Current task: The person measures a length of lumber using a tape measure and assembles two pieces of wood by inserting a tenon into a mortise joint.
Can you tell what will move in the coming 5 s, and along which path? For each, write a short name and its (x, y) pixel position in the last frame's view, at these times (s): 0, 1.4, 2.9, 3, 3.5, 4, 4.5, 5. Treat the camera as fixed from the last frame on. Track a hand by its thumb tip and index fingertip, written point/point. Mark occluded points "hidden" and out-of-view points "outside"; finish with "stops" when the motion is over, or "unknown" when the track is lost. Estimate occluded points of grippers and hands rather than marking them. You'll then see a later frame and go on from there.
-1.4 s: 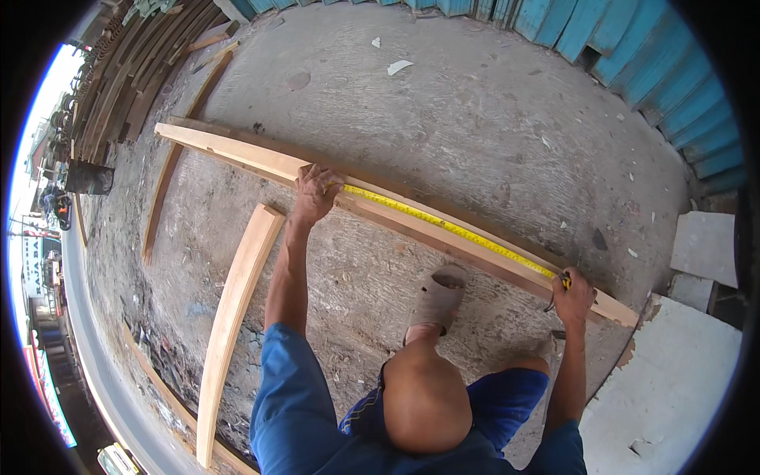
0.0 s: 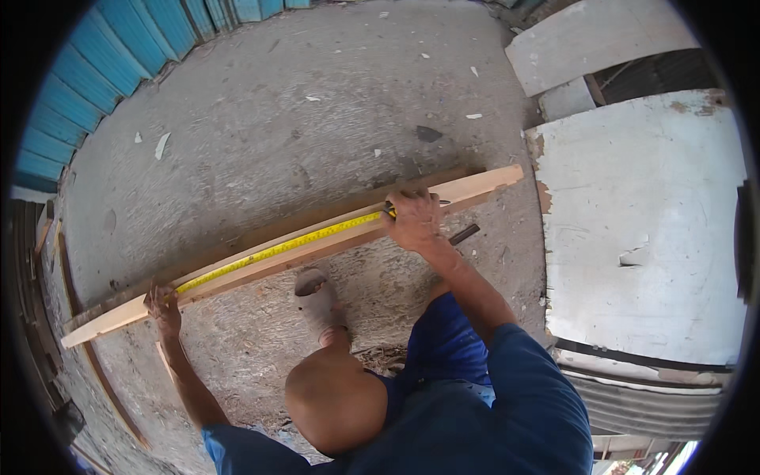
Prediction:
yellow tape measure: (391, 213) (517, 188) (462, 199) (463, 200) (483, 198) (522, 186) (516, 185) (514, 185)
dark pencil: (443, 203) (557, 196) hidden hidden hidden hidden (557, 194) (554, 196)
left hand: (172, 293)/(161, 280) (163, 289)/(157, 289) (192, 280)/(181, 272) (192, 280)/(180, 271) (192, 270)/(182, 258) (168, 290)/(162, 281) (165, 289)/(159, 288) (165, 288)/(160, 288)
right hand: (387, 215)/(393, 203) (517, 188)/(524, 179) (492, 187)/(495, 176) (493, 188)/(496, 176) (497, 194)/(503, 184) (513, 189)/(518, 179) stops

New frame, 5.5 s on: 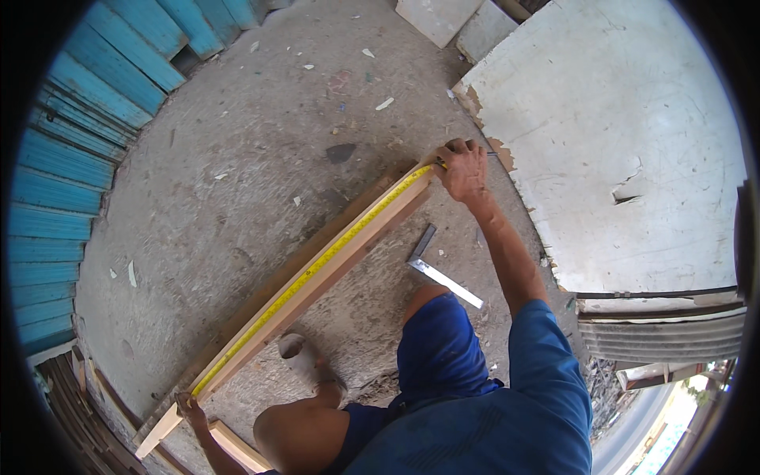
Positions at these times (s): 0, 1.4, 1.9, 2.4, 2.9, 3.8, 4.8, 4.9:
yellow tape measure: (439, 164) (473, 300) hidden hidden hidden (467, 304) stops
long pale notched beam: (267, 321) (267, 321) (267, 321) (267, 321) (218, 315) (237, 309) (238, 259) (230, 251)
short pale wooden rail: (240, 446) (240, 446) (240, 446) (240, 446) (240, 446) outside outside outside
dark pencil: (492, 153) hidden hidden hidden (333, 251) hidden hidden hidden
left hand: (191, 394)/(187, 395) (318, 381)/(315, 371) (301, 425)/(298, 402) (335, 435)/(330, 423) (359, 444)/(354, 438) (284, 459)/(262, 469) (289, 449)/(260, 464) (287, 448)/(259, 463)
right hand: (437, 167)/(439, 153) (462, 249)/(471, 238) (458, 252)/(458, 254) (395, 290)/(393, 285) (301, 286)/(287, 263) (313, 277)/(301, 254) (332, 233)/(324, 209) (330, 230)/(321, 203)

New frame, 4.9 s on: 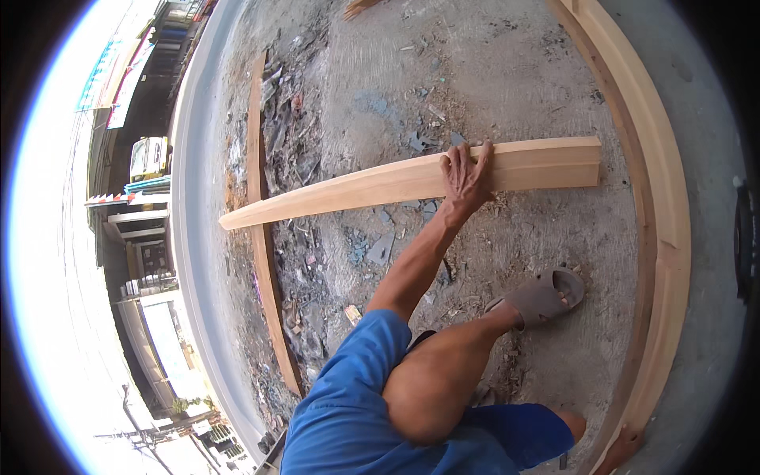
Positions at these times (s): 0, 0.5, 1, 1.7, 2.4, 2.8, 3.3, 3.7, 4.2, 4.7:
long pale notched beam: (673, 249) (685, 258) (683, 257) (681, 260) (684, 248) (693, 265) (688, 264) (692, 257) stops
short pale wooden rail: (398, 184) (502, 202) (560, 253) (492, 240) (524, 250) (491, 247) (561, 258) stops
dark pencil: hidden hidden (621, 437) (636, 408) (652, 370) (648, 377) (649, 361) (653, 359) (655, 362) (660, 351)
left hand: (492, 200)/(490, 143) (483, 201)/(485, 173) (513, 251)/(524, 217) (517, 262)/(542, 213) (577, 301)/(574, 290) (427, 260)/(436, 226) (500, 255)/(522, 229) (507, 253)/(532, 220) (503, 255)/(533, 220) (512, 256)/(535, 220)
right hand: (628, 427)/(641, 430) (624, 425)/(638, 430) (617, 428)/(633, 432) (632, 426)/(646, 422) (648, 352)/(663, 356) (648, 363)/(663, 364) (649, 355)/(663, 356) (655, 352)/(671, 351) (657, 354)/(673, 353) (657, 350)/(678, 344)

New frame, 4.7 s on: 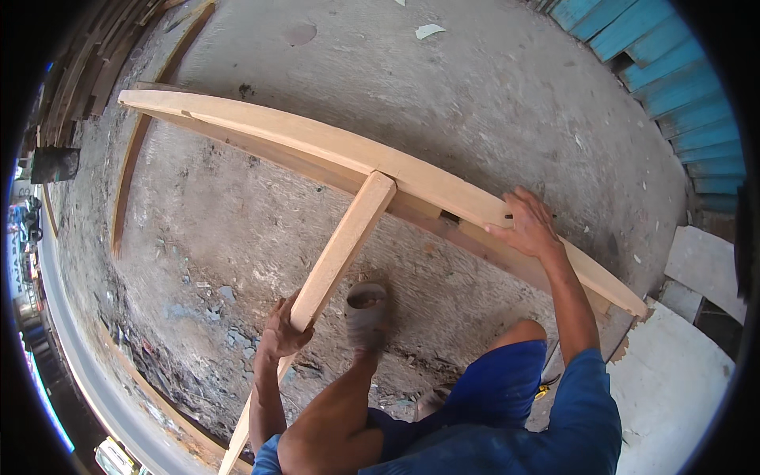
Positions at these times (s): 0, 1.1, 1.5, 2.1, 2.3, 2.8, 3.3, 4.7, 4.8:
long pale notched beam: (395, 166) (369, 219) (350, 216) (336, 262) (338, 261) (328, 265) (337, 266) (355, 248) (355, 248)
short pale wooden rail: (306, 309) (262, 355) (247, 389) stops
wide brown beam with mortises: (410, 209) (410, 209) (410, 209) (410, 209) (410, 209) (410, 209) (360, 171) (377, 195) (375, 198)
dark pencil: (508, 216) (470, 278) (465, 283) (470, 298) (469, 294) (465, 266) (481, 272) stops
left hand: (309, 329)/(297, 293) (268, 367)/(251, 342) (291, 270)/(259, 232) (328, 257)/(341, 238) (328, 254)/(338, 234) (321, 254)/(328, 232) (352, 258)/(331, 209) (315, 150)/(303, 168) (312, 156)/(297, 173)
right hand: (492, 229)/(509, 196) (460, 283)/(474, 264) (458, 287)/(470, 268) (460, 306)/(470, 285) (458, 304)/(468, 279) (471, 272)/(482, 250) (490, 237)/(507, 199) (492, 269)/(504, 237) (490, 270)/(500, 238)

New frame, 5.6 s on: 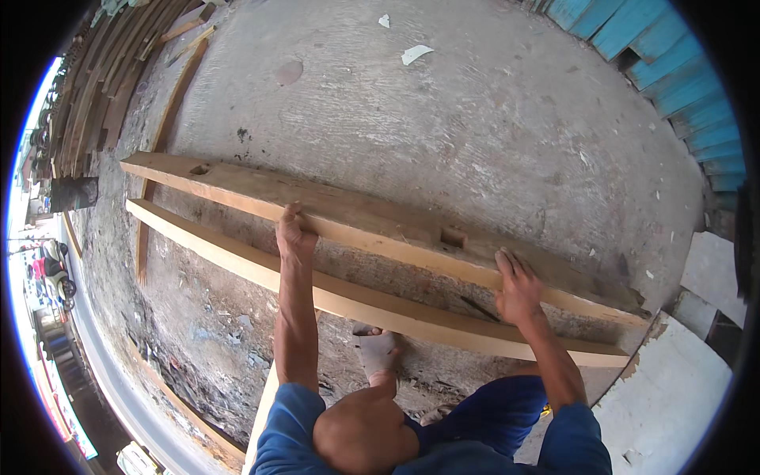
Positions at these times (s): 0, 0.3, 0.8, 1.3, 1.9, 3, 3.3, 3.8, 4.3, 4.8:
wide brown beam with mortises: (374, 226) (373, 232) (361, 231) (365, 225) (391, 219) (427, 209) (425, 193) (415, 177) (419, 172) (402, 177)
left hand: (298, 205)/(296, 198) (295, 214)/(296, 206) (299, 218)/(306, 212) (299, 216)/(308, 202) (316, 198)/(322, 194) (389, 214)/(388, 176) (401, 199)/(397, 161) (422, 163)/(399, 135) (425, 158)/(401, 138) (413, 178)/(406, 145)
right hand: (498, 290)/(501, 253) (487, 303)/(494, 258) (490, 307)/(495, 249) (500, 303)/(508, 247) (506, 290)/(508, 237) (510, 251)/(513, 216) (515, 237)/(517, 201) (514, 211)/(532, 179) (515, 209)/(531, 180) (496, 241)/(521, 202)

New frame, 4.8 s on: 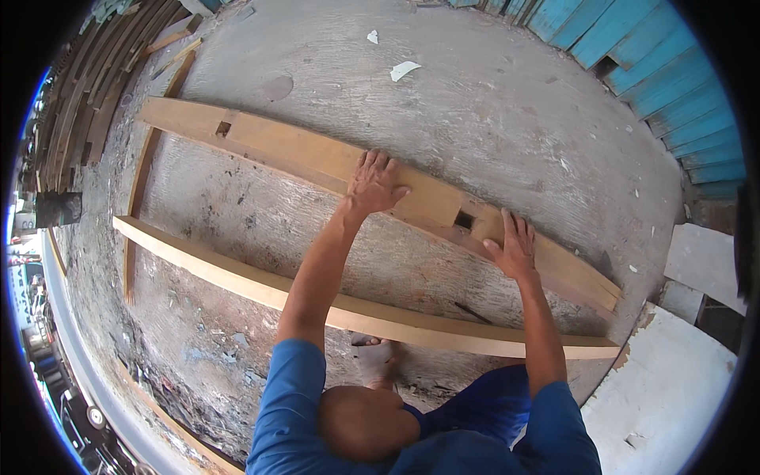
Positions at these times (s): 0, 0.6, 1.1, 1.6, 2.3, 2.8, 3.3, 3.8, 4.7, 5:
long pale notched beam: (350, 313) (350, 313) (350, 313) (350, 313) (350, 313) (350, 313) (316, 291) (337, 303) (423, 182) (424, 184)
wide brown beam with mortises: (398, 190) (392, 187) (394, 187) (398, 189) (400, 189) (358, 169) (369, 179) stops
left hand: (405, 190)/(397, 159) (376, 240)/(374, 200) (372, 238)/(372, 200) (355, 236)/(342, 207) (368, 228)/(355, 195) (304, 235)/(271, 204) (248, 262)/(250, 261) (243, 263)/(243, 261) (335, 129)/(320, 138) (327, 133)/(301, 141)
right hand: (486, 247)/(507, 209) (485, 246)/(503, 202) (484, 245)/(503, 201) (487, 247)/(503, 202) (488, 247)/(504, 203) (494, 244)/(507, 200) (431, 277)/(428, 227) (465, 349)/(460, 322) (554, 265)/(557, 233) (547, 263)/(554, 230)

